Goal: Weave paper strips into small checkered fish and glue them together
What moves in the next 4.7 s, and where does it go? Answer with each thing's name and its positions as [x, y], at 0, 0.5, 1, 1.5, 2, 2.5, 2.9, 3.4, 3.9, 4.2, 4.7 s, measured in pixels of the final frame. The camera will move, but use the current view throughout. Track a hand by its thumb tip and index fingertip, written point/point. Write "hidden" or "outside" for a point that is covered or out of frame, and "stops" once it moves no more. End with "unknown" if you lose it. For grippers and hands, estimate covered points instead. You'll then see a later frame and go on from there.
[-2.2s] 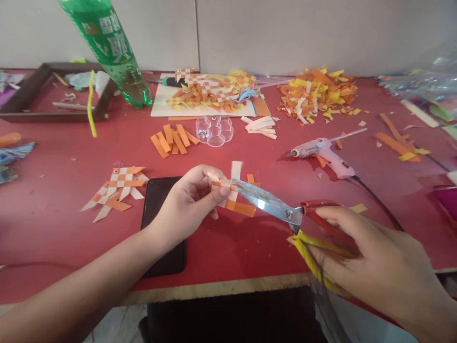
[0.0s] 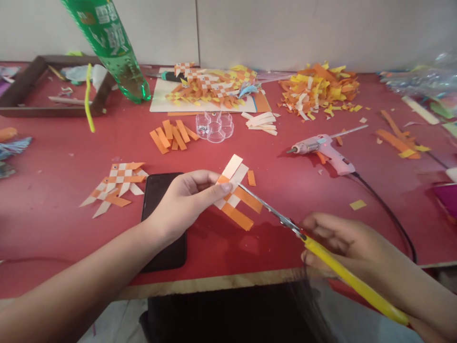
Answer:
orange and white woven paper fish: [233, 193] [234, 196] [235, 197] [234, 197] [234, 197] [233, 198] [227, 190] [220, 185] [228, 189] [228, 186] [224, 178]
scissors with red and yellow handles: [296, 230] [298, 232] [299, 233] [298, 233] [298, 235] [297, 236] [298, 213] [300, 189] [307, 187] [307, 187] [299, 188]
left hand: [233, 184]/[231, 189] [235, 189]/[229, 194] [238, 192]/[223, 192] [239, 192]/[221, 187] [239, 189]/[222, 188] [238, 189]/[221, 187] [227, 178]/[223, 176] [222, 174]/[221, 168] [231, 181]/[231, 173] [229, 182]/[227, 170] [227, 177]/[222, 166]
right hand: [295, 255]/[307, 244] [298, 260]/[304, 244] [301, 260]/[309, 245] [301, 268]/[301, 247] [294, 264]/[312, 255] [292, 253]/[308, 251] [297, 237]/[310, 230] [309, 205]/[315, 194] [243, 196]/[232, 176] [259, 171]/[257, 171] [319, 200]/[312, 190]

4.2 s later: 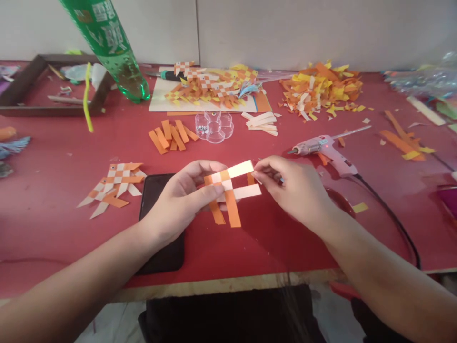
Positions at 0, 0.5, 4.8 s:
orange and white woven paper fish: [226, 188] [222, 180] [218, 180]
scissors with red and yellow handles: [336, 198] [299, 190] hidden
left hand: [227, 184]/[225, 172] [225, 179]/[220, 168] [224, 178]/[212, 174]
right hand: [259, 172]/[257, 172] [320, 202]/[312, 192] unknown

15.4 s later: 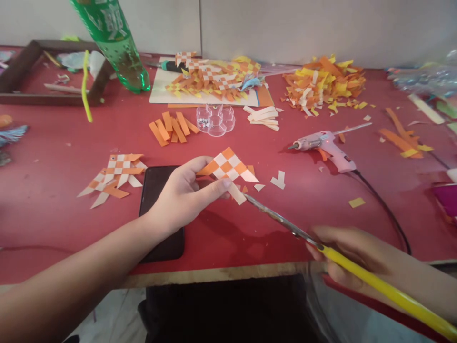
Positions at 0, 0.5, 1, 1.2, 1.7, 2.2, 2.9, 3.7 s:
orange and white woven paper fish: [228, 170] [235, 180] [236, 180] [236, 180] [236, 181] [237, 181] [236, 181] [217, 157]
scissors with red and yellow handles: [312, 242] [308, 247] [308, 248] [308, 248] [309, 249] [308, 249] [308, 250] [306, 229]
left hand: [234, 179]/[228, 174] [241, 190]/[233, 178] [241, 188]/[233, 178] [241, 189]/[233, 177] [226, 173]/[228, 179] [224, 171]/[228, 176] [223, 170]/[230, 175] [217, 160]/[214, 161]
right hand: [314, 271]/[327, 268] [315, 287]/[315, 275] [315, 287]/[317, 276] [316, 291]/[317, 278] [317, 292]/[321, 280] unknown

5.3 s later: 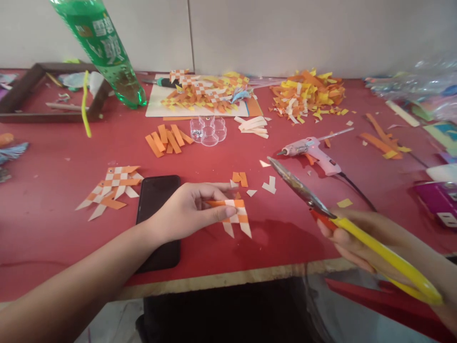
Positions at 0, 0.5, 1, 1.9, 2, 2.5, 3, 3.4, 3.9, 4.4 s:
orange and white woven paper fish: [233, 212] [239, 229] [236, 213] [234, 208] [235, 212] [238, 238] [232, 225] [215, 184] [209, 175] [210, 175]
scissors with red and yellow handles: [321, 209] [302, 239] [310, 233] [322, 205] [323, 202] [312, 190] stops
left hand: [238, 213]/[232, 216] [240, 229]/[235, 228] [239, 211]/[233, 212] [239, 209]/[234, 209] [241, 212]/[234, 213] [241, 236]/[235, 239] [234, 222]/[224, 226] [215, 176]/[209, 183] [205, 165]/[202, 172] [206, 167]/[206, 170]
right hand: [324, 229]/[343, 243] [313, 266]/[319, 267] [321, 253]/[328, 262] unknown

